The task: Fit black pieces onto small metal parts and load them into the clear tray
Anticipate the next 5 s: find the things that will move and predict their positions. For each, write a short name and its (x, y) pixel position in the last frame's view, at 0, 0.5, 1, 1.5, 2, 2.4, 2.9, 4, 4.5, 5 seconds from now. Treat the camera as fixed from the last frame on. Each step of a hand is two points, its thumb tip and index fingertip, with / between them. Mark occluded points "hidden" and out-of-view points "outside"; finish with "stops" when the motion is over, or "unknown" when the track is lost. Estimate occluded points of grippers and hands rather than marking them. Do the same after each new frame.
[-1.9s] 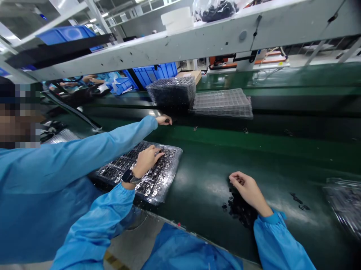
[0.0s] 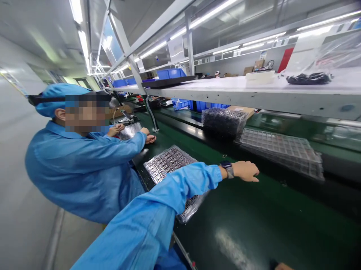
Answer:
small metal part: hidden hidden hidden (264, 173) (267, 220) (269, 227) (273, 230) (275, 235) (276, 236) (278, 236)
small black piece: hidden hidden hidden (278, 249) (279, 245) (273, 242) (279, 238) (279, 237) hidden hidden
left hand: (256, 180)/(253, 176) (240, 158)/(236, 153) (279, 175)/(271, 171) (267, 168)/(266, 167) (268, 222)/(269, 216) (269, 229)/(271, 222) (274, 234)/(272, 226) (278, 240)/(275, 231) (279, 240)/(277, 233) (279, 239)/(278, 232)

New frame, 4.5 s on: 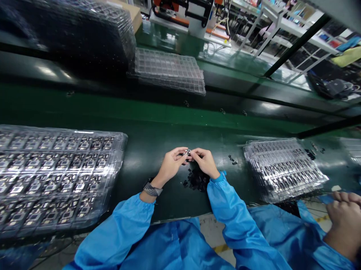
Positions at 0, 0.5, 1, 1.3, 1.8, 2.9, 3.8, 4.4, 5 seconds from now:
small metal part: (188, 153) (189, 152) (186, 155) (187, 153) (163, 164) (63, 143) hidden hidden hidden
left hand: (190, 155)/(188, 150) (190, 155)/(189, 149) (188, 159)/(190, 153) (188, 156)/(188, 153) (157, 167)/(166, 168) (74, 148)/(66, 144) (161, 99)/(151, 98) unknown
right hand: (190, 152)/(188, 156) (191, 152)/(190, 156) (190, 153)/(191, 156) (193, 151)/(190, 155) (190, 168)/(191, 167) (193, 171)/(191, 172) (189, 166)/(182, 164) (183, 160)/(182, 158) (196, 152)/(194, 151)

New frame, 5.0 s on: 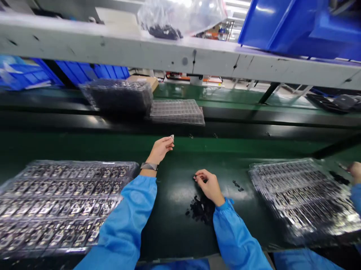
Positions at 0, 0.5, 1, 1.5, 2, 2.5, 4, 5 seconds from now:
small metal part: (172, 139) (187, 172) (189, 175) (189, 175) (190, 177) (190, 178) (185, 171) (86, 175)
left hand: (176, 139)/(174, 140) (189, 176)/(189, 173) (190, 178)/(190, 175) (191, 179)/(190, 176) (192, 180)/(191, 177) (193, 181)/(193, 178) (183, 174)/(185, 170) (91, 173)/(85, 174)
right hand: (196, 176)/(195, 176) (195, 175)/(198, 175) (194, 177)/(197, 176) (194, 177)/(195, 177) (194, 178)/(194, 178) (194, 178)/(194, 179) (195, 173)/(194, 176) (191, 180)/(191, 183)

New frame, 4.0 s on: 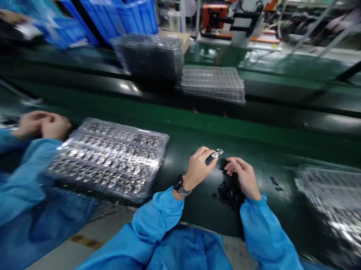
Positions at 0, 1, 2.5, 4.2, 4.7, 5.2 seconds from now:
small metal part: (217, 154) (123, 139) hidden hidden hidden hidden
small metal part: hidden hidden hidden (199, 102) (216, 142) (215, 156)
left hand: (214, 157)/(216, 153) (127, 137)/(122, 137) (150, 143)/(152, 135) (202, 105)/(199, 103) (214, 148)/(213, 143) (215, 161)/(212, 157)
right hand: (228, 158)/(224, 160) (220, 164)/(218, 166) (219, 167)/(217, 171) (216, 174)/(213, 171) (225, 166)/(225, 164) (225, 162)/(225, 162)

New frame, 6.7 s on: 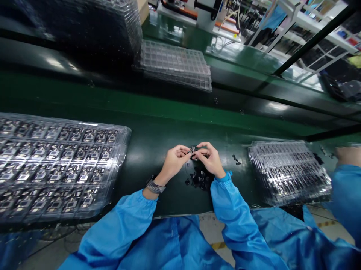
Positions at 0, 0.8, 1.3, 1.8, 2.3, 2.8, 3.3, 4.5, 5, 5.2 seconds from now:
small metal part: (193, 150) (194, 150) (194, 152) (195, 154) (190, 155) (119, 171) (43, 134) hidden hidden hidden
small metal part: hidden hidden hidden hidden hidden hidden hidden (212, 106) (206, 103) (205, 103)
left hand: (194, 155)/(189, 152) (193, 156)/(191, 153) (194, 157)/(191, 154) (195, 157)/(191, 154) (194, 158)/(193, 153) (115, 182)/(112, 174) (55, 136)/(45, 132) (212, 108)/(206, 107) (208, 106)/(203, 101) (206, 105)/(204, 103)
right hand: (195, 152)/(198, 148) (195, 152)/(199, 149) (195, 153)/(197, 154) (198, 150)/(196, 155) (195, 152)/(197, 155) (195, 152)/(195, 154) (194, 153)/(193, 156) (189, 170)/(190, 167) unknown

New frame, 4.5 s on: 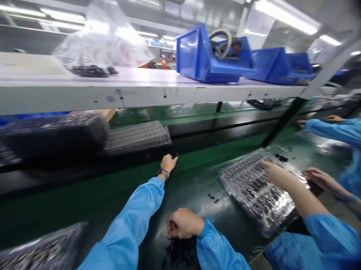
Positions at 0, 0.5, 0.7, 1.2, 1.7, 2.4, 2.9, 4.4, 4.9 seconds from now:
small metal part: (176, 155) (172, 154) (171, 155) (165, 161) (158, 210) (160, 214) (161, 214) (163, 215) (164, 215)
small black piece: hidden hidden hidden hidden (164, 219) (166, 211) stops
left hand: (176, 158)/(172, 159) (174, 156)/(170, 154) (173, 156)/(171, 155) (166, 167)/(162, 164) (159, 216)/(155, 213) (161, 219)/(158, 216) (162, 220)/(159, 216) stops

